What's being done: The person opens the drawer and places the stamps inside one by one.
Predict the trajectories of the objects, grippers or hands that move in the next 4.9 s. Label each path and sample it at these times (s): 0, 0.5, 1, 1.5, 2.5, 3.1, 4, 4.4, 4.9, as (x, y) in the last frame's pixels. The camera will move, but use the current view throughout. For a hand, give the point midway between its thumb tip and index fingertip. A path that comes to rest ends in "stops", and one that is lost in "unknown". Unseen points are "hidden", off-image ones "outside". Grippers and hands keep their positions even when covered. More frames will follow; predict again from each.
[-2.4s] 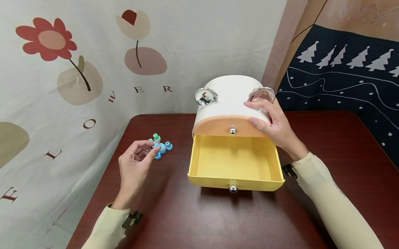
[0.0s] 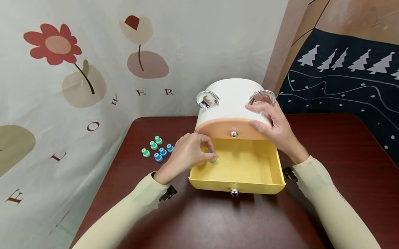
blue stamp: (158, 157) (158, 157) (158, 157) (158, 157) (158, 156) (159, 161) (174, 155) (190, 154) (205, 160)
left hand: (209, 155) (198, 143) (171, 139) (152, 144) (151, 157) (151, 160) (164, 156) (181, 154) (199, 162)

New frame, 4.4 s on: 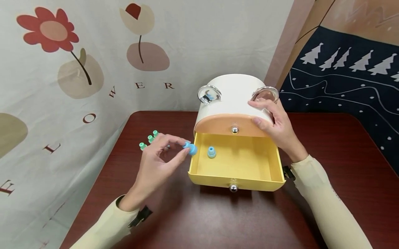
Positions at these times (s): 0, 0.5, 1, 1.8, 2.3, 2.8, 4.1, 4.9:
blue stamp: (191, 149) (206, 156) (211, 163) stops
left hand: (182, 149) (199, 157) (206, 162) (206, 159) (178, 140) (151, 141) (155, 149) (156, 148)

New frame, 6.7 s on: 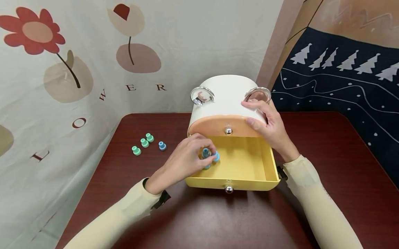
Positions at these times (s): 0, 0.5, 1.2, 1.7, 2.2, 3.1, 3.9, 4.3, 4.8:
blue stamp: (162, 146) (162, 146) (162, 146) (162, 146) (162, 146) (162, 146) (165, 145) (167, 148) (168, 138)
left hand: (209, 158) (212, 159) (212, 158) (186, 145) (158, 139) (151, 144) (156, 144) (157, 146) (159, 139)

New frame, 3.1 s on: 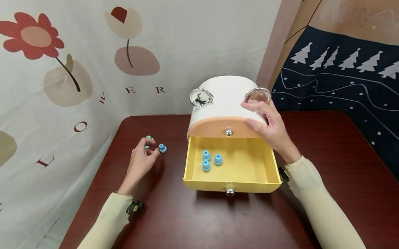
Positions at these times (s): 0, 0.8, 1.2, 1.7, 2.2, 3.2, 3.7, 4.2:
blue stamp: (163, 148) (165, 148) (167, 151) (168, 141) (182, 139) (228, 156) (232, 159) (232, 160)
left hand: (151, 146) (156, 146) (157, 148) (158, 142) (172, 139) (222, 157) (224, 160) (226, 160)

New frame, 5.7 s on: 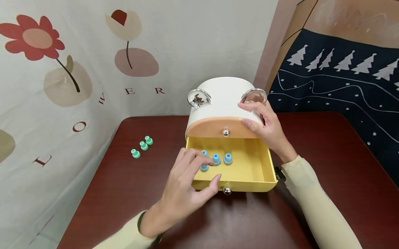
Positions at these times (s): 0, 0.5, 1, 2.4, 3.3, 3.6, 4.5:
yellow drawer: (229, 167) (229, 167) (229, 167) (228, 151) (226, 145) stops
left hand: (211, 169) (212, 193) (220, 194) (222, 162) (221, 151) stops

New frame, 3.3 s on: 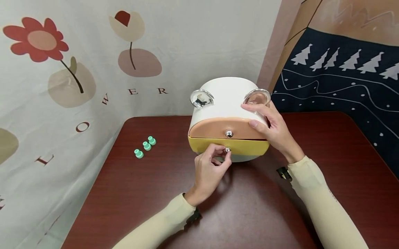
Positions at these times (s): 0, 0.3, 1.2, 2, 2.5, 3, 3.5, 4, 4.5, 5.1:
pale green drawer: (238, 158) (238, 158) (238, 158) (238, 158) (230, 157) (230, 157) (230, 157) (232, 161) (233, 165) (233, 166)
left hand: (223, 152) (224, 151) (223, 149) (224, 159) (222, 162) (223, 160) (224, 160) (225, 168) (225, 176) (225, 180)
right hand: (242, 114) (242, 115) (238, 117) (237, 120) (238, 121) (238, 120) (237, 121) (237, 122) (238, 121) (237, 118)

